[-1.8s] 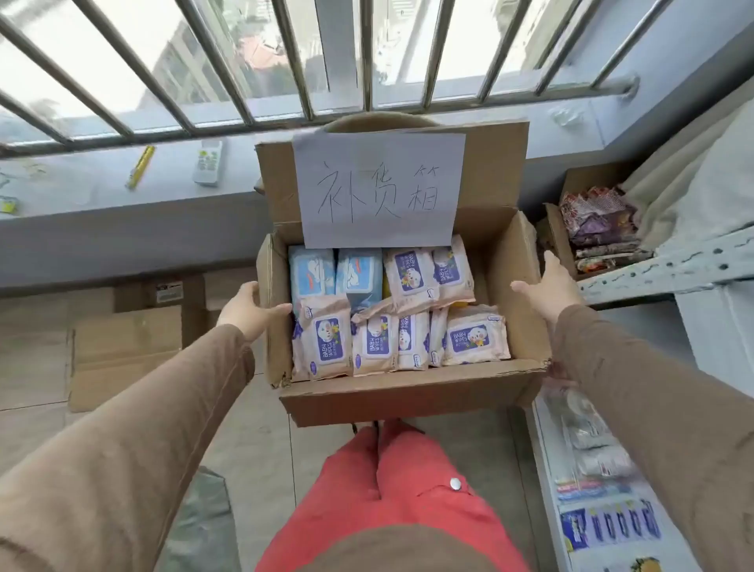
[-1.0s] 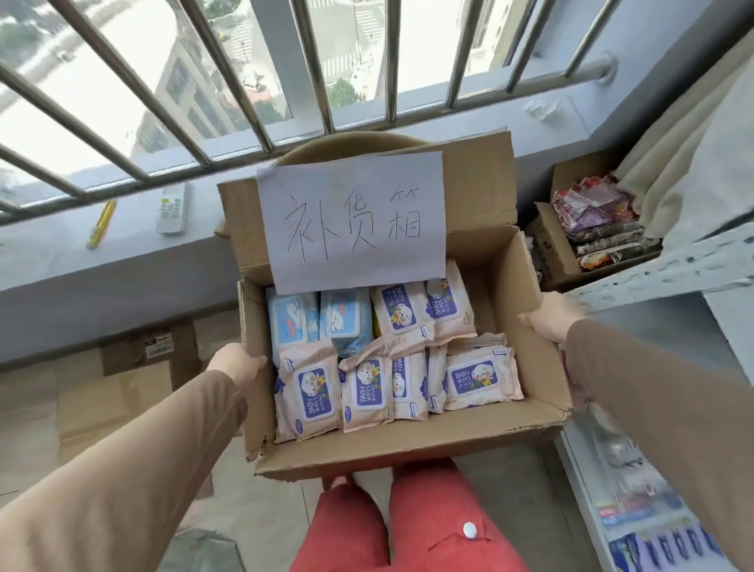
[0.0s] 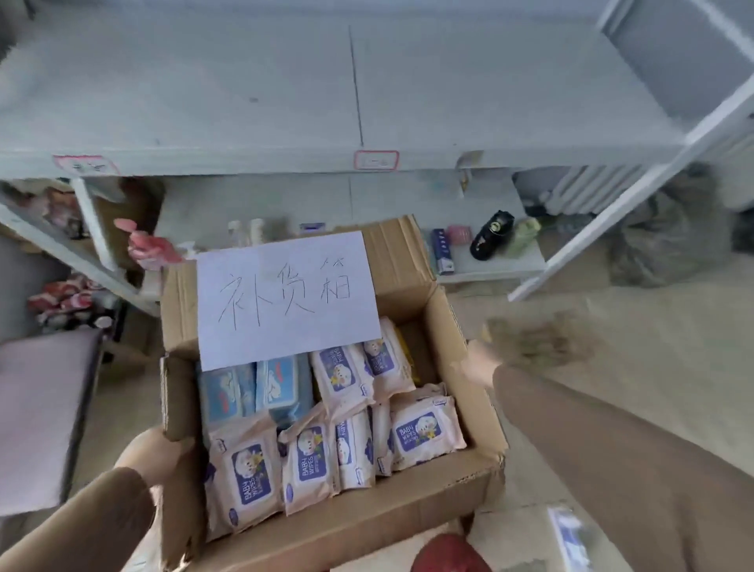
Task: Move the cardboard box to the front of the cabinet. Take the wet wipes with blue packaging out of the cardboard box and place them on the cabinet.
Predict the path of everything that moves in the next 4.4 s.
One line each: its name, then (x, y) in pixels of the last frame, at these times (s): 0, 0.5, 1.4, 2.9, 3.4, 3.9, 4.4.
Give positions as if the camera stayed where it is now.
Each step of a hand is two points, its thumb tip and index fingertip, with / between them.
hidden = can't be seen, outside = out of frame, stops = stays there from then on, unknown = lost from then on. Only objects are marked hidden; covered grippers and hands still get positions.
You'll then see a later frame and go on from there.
cardboard box with paper sign: (328, 407) (537, 372) (576, 331) (562, 328) stops
blue wet wipes pack: (227, 393) (453, 327) (515, 313) (500, 312) (506, 315) (520, 320) (525, 298)
blue wet wipes pack: (283, 383) (493, 333) (543, 315) (527, 315) (533, 315) (540, 320) (579, 314)
pink wet wipes pack: (249, 472) (455, 396) (524, 364) (514, 367) stops
pink wet wipes pack: (310, 460) (516, 396) (568, 353) (554, 353) (554, 353) (554, 353) hidden
pink wet wipes pack: (216, 501) (445, 405) (523, 366) (517, 369) stops
pink wet wipes pack: (355, 448) (548, 401) (588, 355) (575, 356) (575, 356) (575, 356) hidden
pink wet wipes pack: (342, 377) (541, 338) (578, 316) (572, 309) stops
pink wet wipes pack: (382, 438) (573, 399) (605, 350) hidden hidden hidden hidden
pink wet wipes pack: (386, 360) (580, 335) (604, 309) (593, 306) stops
pink wet wipes pack: (423, 429) (616, 401) (630, 347) (612, 335) (612, 335) (612, 335) hidden
left hand: (190, 452)/(182, 460) (420, 359)/(410, 365) (502, 334)/(498, 342) (508, 315)/(487, 320) (517, 316)/(490, 320) (528, 307)/(507, 308) (526, 291)/(502, 288)
right hand: (453, 362)/(468, 358) (648, 349)/(656, 352) (646, 320)/(655, 327) (531, 316)/(534, 321) (531, 310)/(536, 319) (539, 313)/(542, 316) (583, 313)/(576, 312)

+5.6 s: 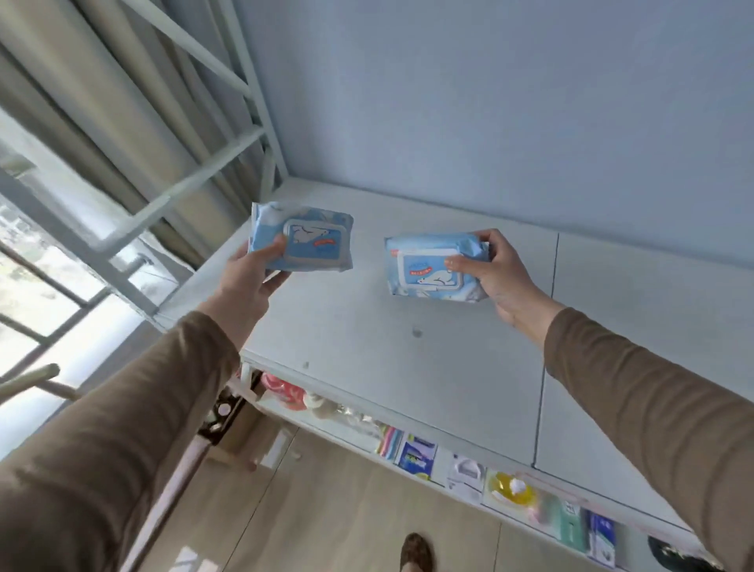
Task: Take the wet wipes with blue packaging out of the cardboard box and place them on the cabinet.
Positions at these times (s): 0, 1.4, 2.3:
blue wet wipes pack: (304, 238) (318, 163) (305, 154)
blue wet wipes pack: (436, 267) (303, 187) (301, 185)
left hand: (287, 240)/(282, 233) (292, 170)/(299, 163) (286, 175)/(287, 156)
right hand: (443, 265)/(462, 244) (311, 188)/(326, 180) (330, 202)/(352, 189)

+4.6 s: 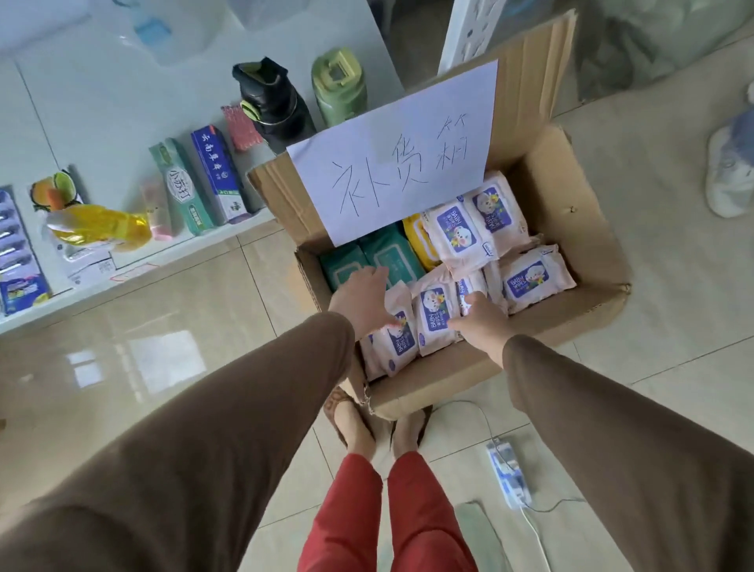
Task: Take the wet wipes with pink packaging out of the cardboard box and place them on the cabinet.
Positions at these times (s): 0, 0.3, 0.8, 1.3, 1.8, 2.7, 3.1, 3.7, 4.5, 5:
pink wet wipes pack: (395, 333) (396, 337) (380, 343) outside hidden hidden hidden hidden hidden hidden
pink wet wipes pack: (435, 310) (432, 309) (428, 317) outside hidden hidden hidden hidden hidden hidden
left hand: (400, 325)/(384, 272) (402, 324)/(393, 271) (380, 336)/(368, 318) outside unknown
right hand: (451, 321)/(467, 302) (423, 329)/(455, 315) (432, 328)/(444, 315) outside unknown

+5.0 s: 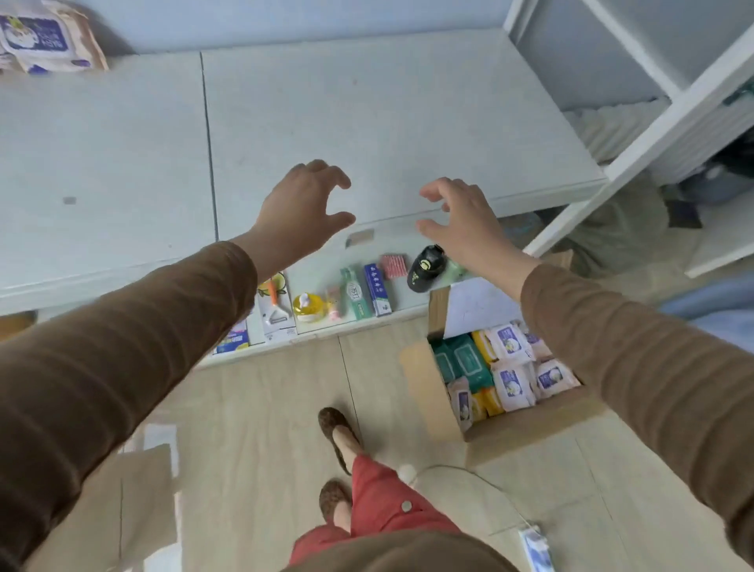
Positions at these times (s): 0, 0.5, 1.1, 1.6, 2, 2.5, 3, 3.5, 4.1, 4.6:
pink wet wipes pack: (461, 403) (461, 403) (461, 403) (462, 406) (495, 391) (450, 339) (78, 237) outside outside outside
pink wet wipes pack: (512, 386) (512, 386) (512, 386) (514, 386) (529, 390) (526, 312) (247, 205) (48, 73) outside outside
left hand: (352, 215)/(345, 184) (503, 344)/(497, 321) (477, 392)/(485, 382) (457, 407)/(461, 401) (473, 388)/(479, 388) (446, 348)/(423, 324) (85, 246)/(87, 207) outside outside outside
right hand: (423, 221)/(423, 196) (559, 335)/(555, 318) (539, 395)/(540, 385) (512, 394)/(524, 386) (530, 396)/(529, 394) (532, 306)/(534, 312) (287, 173)/(291, 175) (105, 71)/(114, 74) (36, 22)/(31, 13) (12, 44)/(77, 43)

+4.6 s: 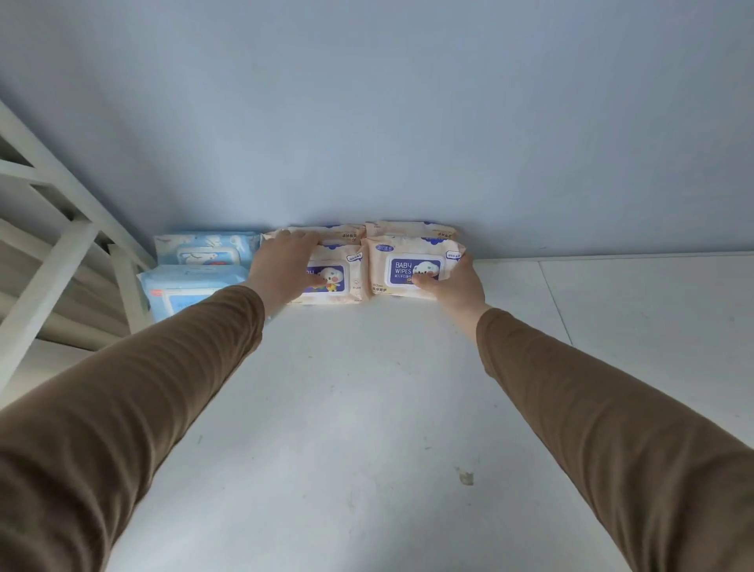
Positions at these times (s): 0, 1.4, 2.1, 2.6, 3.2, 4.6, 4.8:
left hand: (329, 281)/(324, 245) outside/(749, 512) outside outside outside outside outside
right hand: (409, 275)/(443, 261) outside outside outside outside outside outside

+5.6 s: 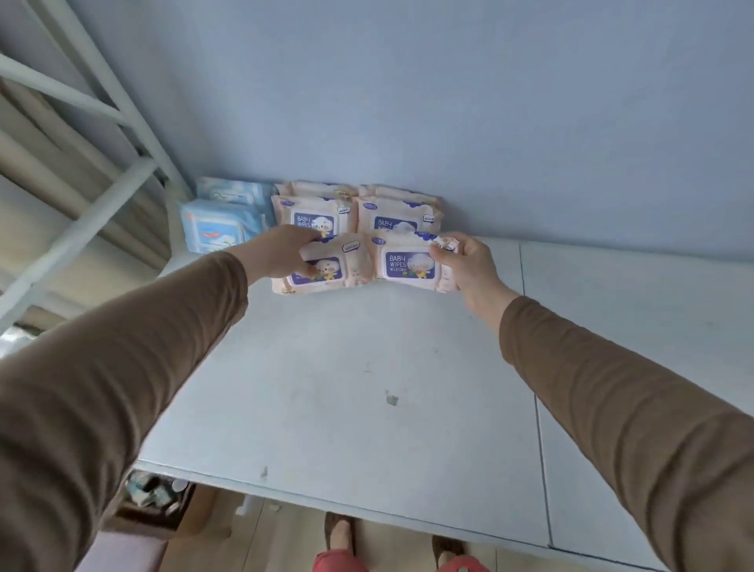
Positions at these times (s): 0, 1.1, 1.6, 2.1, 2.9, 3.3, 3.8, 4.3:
pink wet wipes pack: (323, 264) (321, 237) (313, 238) (313, 238) hidden hidden hidden hidden
pink wet wipes pack: (412, 262) (391, 244) (392, 244) (392, 244) hidden hidden hidden hidden
left hand: (316, 274)/(316, 252) (318, 240)/(311, 210) (410, 314)/(415, 282) (634, 502)/(633, 454) outside outside outside outside
right hand: (430, 253)/(434, 246) (392, 252)/(431, 246) (492, 339)/(508, 319) outside outside outside outside outside

